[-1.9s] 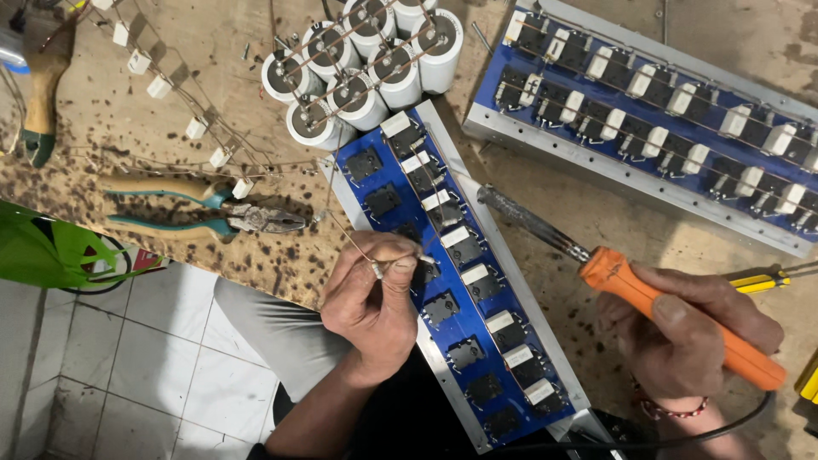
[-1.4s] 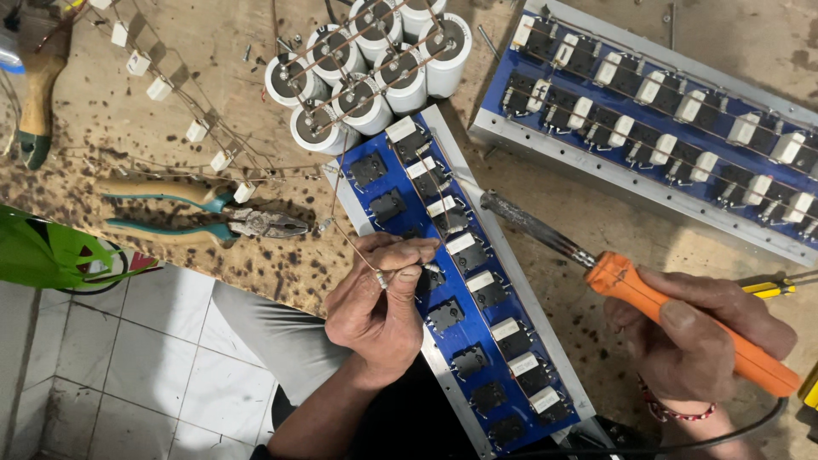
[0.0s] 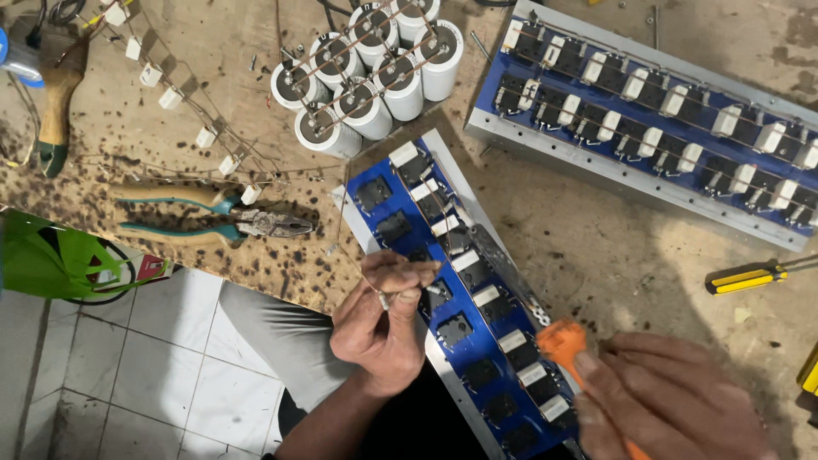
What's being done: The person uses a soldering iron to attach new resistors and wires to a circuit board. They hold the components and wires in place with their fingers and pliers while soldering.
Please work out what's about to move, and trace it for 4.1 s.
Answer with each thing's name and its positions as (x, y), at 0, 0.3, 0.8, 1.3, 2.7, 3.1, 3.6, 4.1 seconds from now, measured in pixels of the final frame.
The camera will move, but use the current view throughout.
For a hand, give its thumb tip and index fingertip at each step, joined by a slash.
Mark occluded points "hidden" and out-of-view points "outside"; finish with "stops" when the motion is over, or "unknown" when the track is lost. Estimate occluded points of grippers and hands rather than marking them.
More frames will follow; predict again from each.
orange soldering iron: (565, 345) (613, 317) (606, 320) (625, 285) (585, 261) (585, 266) (590, 274) (577, 254)
copper wire with small resistors: (364, 273) (357, 270) (369, 255) (442, 178) (273, 224) (258, 203) (259, 197) (291, 217)
left hand: (420, 288)/(418, 283) (397, 289)/(400, 282) (417, 268)/(416, 256) (486, 210)/(489, 209) (304, 254)/(319, 244) (287, 235)/(301, 230) (286, 229)/(295, 235) (323, 241)/(339, 238)
right hand: (576, 388)/(581, 356) (671, 341)/(650, 329) (657, 346)/(639, 324) (680, 298)/(644, 272) (673, 309)/(620, 259) (650, 291)/(622, 254) (654, 309)/(616, 269) (618, 255)/(609, 303)

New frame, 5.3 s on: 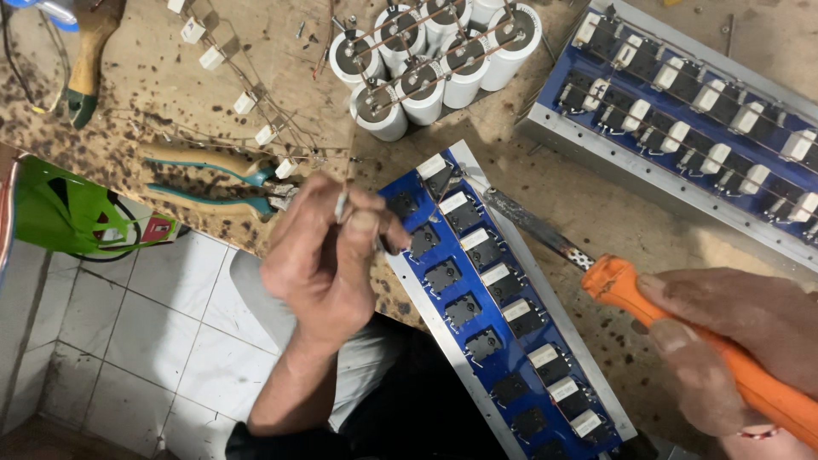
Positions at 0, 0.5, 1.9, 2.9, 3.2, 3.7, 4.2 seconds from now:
orange soldering iron: (613, 281) (623, 288) (608, 304) (620, 289) (603, 301) (577, 306) (595, 283)
copper wire with small resistors: (348, 172) (332, 139) (432, 166) (289, 220) (281, 179) (277, 176) (279, 184)
left hand: (361, 216)/(378, 210) (338, 185)/(361, 199) (442, 178)/(464, 157) (324, 234)/(332, 244) (308, 213)/(321, 204) (306, 216)/(312, 224) (308, 224)/(318, 216)
right hand: (683, 325)/(645, 277) (681, 325)/(660, 288) (645, 339)/(640, 322) (679, 326)/(660, 283) (655, 346)/(634, 294) (586, 353)/(587, 324) (637, 331)/(633, 301)

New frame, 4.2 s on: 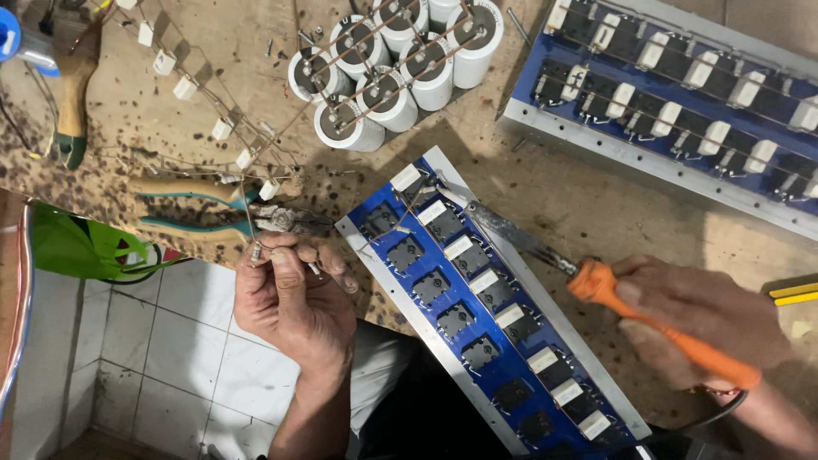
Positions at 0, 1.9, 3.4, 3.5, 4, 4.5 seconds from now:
orange soldering iron: (594, 282) (763, 439) outside outside outside outside
left hand: (281, 254)/(292, 244) (252, 258)/(274, 262) (556, 381)/(551, 399) (551, 375)/(553, 395) (554, 387)/(553, 393) (553, 390)/(549, 389)
right hand: (642, 331)/(634, 300) outside outside outside outside outside

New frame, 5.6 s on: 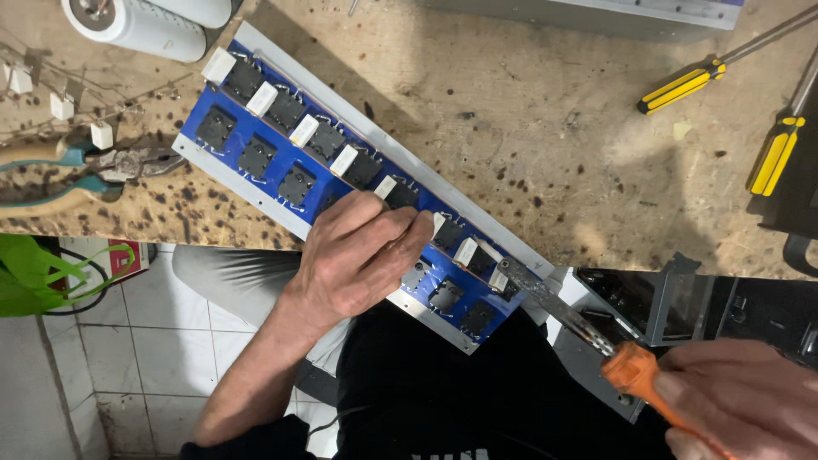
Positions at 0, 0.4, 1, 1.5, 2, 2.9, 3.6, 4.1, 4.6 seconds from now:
orange soldering iron: (633, 369) (645, 366) (653, 380) (636, 381) (624, 389) (608, 382) (635, 357) (619, 367) (610, 341)
left hand: (422, 210)/(426, 219) (409, 241)/(429, 234) (432, 235)/(429, 234) (426, 230)/(427, 237) (418, 238)/(428, 233) (432, 224)/(427, 234) (433, 218)/(423, 237) (432, 219)/(419, 238) (428, 236)/(424, 236)
right hand: (662, 439)/(658, 374) (695, 424)/(678, 359) (706, 450)/(681, 379) (662, 454)/(666, 377) (643, 441)/(641, 399) (639, 441)/(616, 400) (672, 421)/(652, 370) (649, 433)/(635, 358) (648, 405)/(637, 346)

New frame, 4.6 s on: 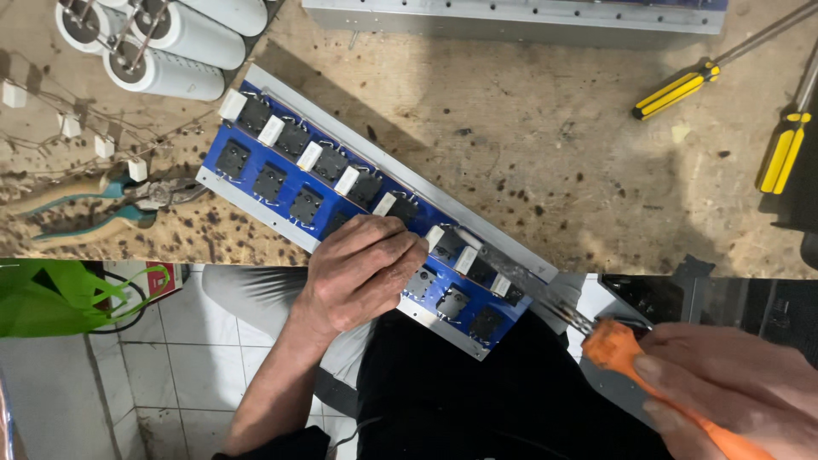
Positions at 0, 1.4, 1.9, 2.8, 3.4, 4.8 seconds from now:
orange soldering iron: (613, 346) (573, 352) (612, 336) (666, 399) (697, 385) (647, 396)
left hand: (425, 250)/(422, 249) (430, 239)/(424, 245) (427, 242)/(420, 252) (423, 242)/(423, 249) (408, 268)/(438, 247) (468, 280)/(472, 302)
right hand: (655, 410)/(639, 351) (607, 410)/(592, 368) (658, 388)/(645, 343) outside/(698, 405) (729, 432)/(733, 390) (682, 433)/(662, 387)

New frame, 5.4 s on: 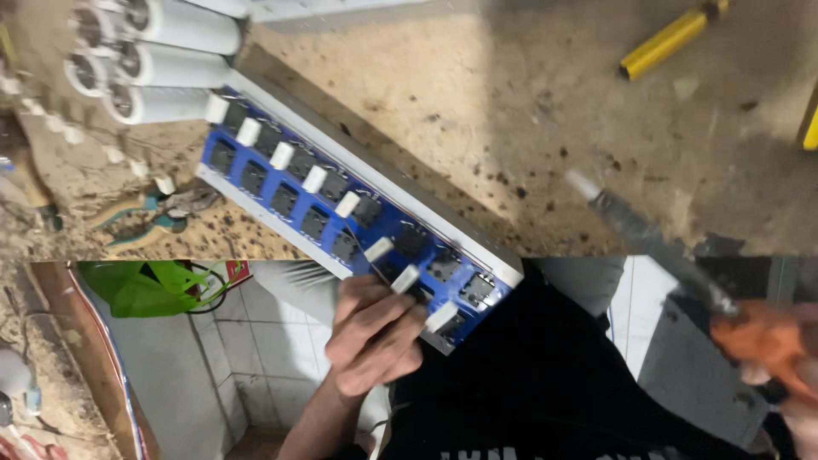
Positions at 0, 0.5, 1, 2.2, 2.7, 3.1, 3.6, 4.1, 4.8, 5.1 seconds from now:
orange soldering iron: (751, 335) (547, 287) (506, 285) (509, 272) (491, 250) (473, 251) (503, 233) (505, 227) (445, 218) (449, 211)
wire strip of white ceramic resistors: (346, 204) (343, 201) (336, 200) (340, 210) (326, 213) (326, 216) (316, 223) (271, 238) (262, 233) (262, 234)
left hand: (414, 303)/(421, 308) (354, 324)/(352, 337) (358, 298)/(349, 292) (347, 258)/(333, 255) (287, 277)/(281, 252) (257, 320)/(283, 253) (285, 256)/(264, 258) (212, 240)/(188, 244) (206, 238)/(192, 228) (208, 235)/(194, 229)
right hand: (739, 362)/(744, 319) (610, 340)/(602, 315) (559, 351)/(531, 282) (561, 331)/(525, 266) (564, 309)/(524, 238) (535, 329)/(500, 254) (528, 225)/(563, 260) (529, 209)/(574, 264) (482, 252)/(471, 212) (508, 177)/(535, 172)

